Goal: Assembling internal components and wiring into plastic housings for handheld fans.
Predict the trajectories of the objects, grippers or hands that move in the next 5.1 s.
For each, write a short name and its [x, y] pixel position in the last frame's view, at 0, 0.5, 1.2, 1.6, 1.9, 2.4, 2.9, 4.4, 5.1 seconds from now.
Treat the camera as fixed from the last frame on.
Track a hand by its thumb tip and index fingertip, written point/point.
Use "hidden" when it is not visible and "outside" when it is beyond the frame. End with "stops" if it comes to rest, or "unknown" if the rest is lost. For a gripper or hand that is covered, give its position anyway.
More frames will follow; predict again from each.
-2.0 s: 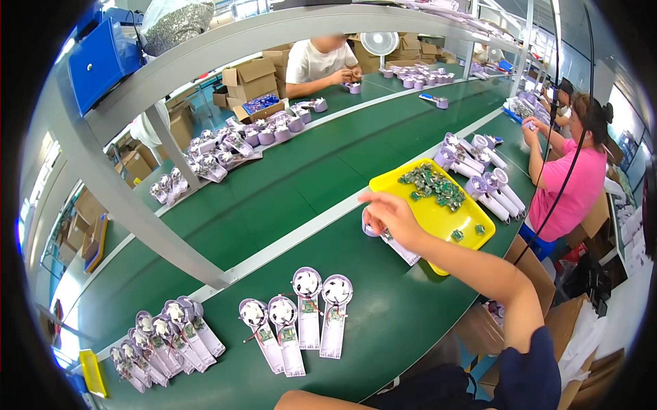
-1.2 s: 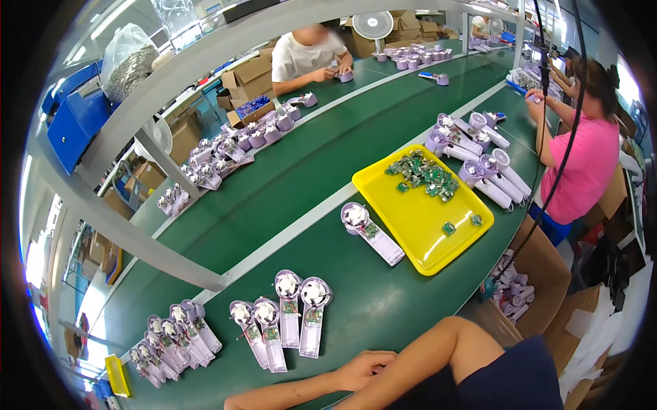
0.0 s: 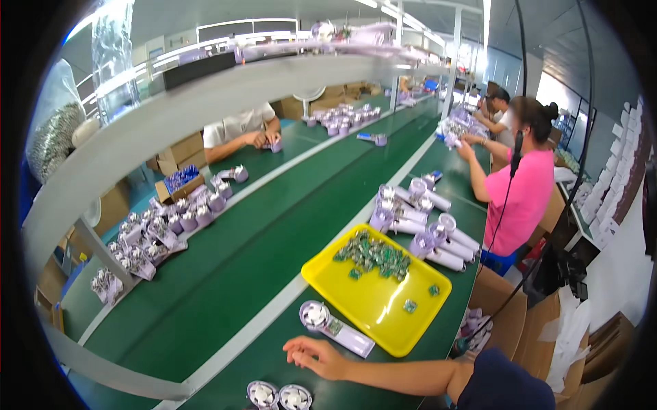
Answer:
lavender handheld fan housing with white blades and circuit board: [295, 400] [295, 400] [295, 400] [295, 400] [295, 400] [295, 400] [295, 400] outside [363, 409]
left hand: outside outside outside outside outside outside outside outside outside/[351, 403]
right hand: [293, 357]/[283, 349] [295, 350]/[287, 348] [295, 357]/[289, 359] [291, 361]/[287, 361] [289, 363]/[286, 363] [287, 363]/[284, 363] [287, 363]/[284, 363] [345, 396]/[333, 400] [392, 407]/[380, 402]

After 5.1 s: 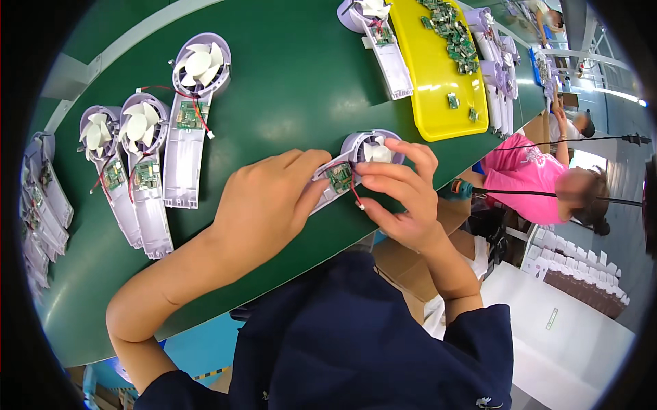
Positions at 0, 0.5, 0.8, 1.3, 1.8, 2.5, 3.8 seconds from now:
right hand: [359, 201]/[363, 180] [350, 196]/[349, 189] [356, 188]/[357, 177] [370, 177]/[368, 168] [373, 163]/[360, 158] [375, 171]/[365, 163] [375, 161]/[358, 157]

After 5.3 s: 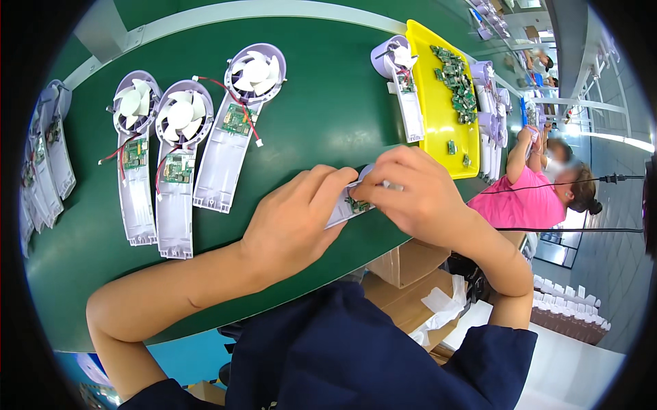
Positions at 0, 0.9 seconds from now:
lavender handheld fan housing with white blades and circuit board: [353, 203] [360, 187]
left hand: [336, 221]/[349, 173] [348, 253]/[317, 184]
right hand: [373, 200]/[363, 193] [378, 177]/[378, 169]

